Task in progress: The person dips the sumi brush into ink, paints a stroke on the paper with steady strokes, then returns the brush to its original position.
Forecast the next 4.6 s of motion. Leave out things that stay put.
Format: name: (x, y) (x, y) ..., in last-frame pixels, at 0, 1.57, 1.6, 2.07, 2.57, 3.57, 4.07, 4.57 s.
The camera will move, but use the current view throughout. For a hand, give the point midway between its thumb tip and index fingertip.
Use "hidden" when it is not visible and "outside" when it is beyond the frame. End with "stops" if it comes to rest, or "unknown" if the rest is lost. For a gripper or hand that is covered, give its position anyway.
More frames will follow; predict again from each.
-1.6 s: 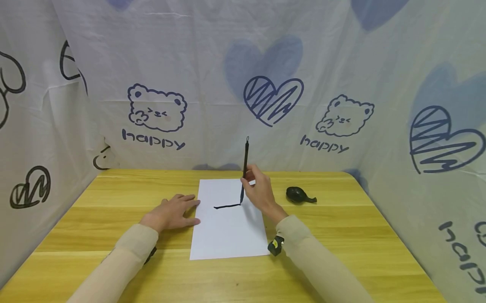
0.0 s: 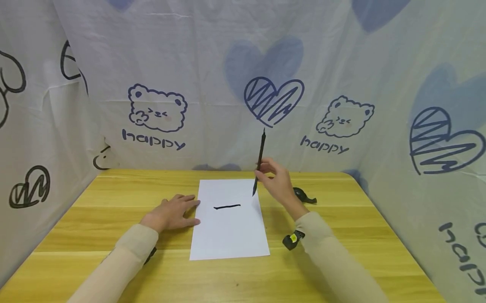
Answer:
black sumi brush: (259, 163) (306, 192) (306, 192) (307, 207) (308, 214) (307, 221) (308, 222) hidden
right hand: (253, 167) (299, 187) (299, 188) (301, 201) (302, 208) (301, 215) (300, 217) unknown

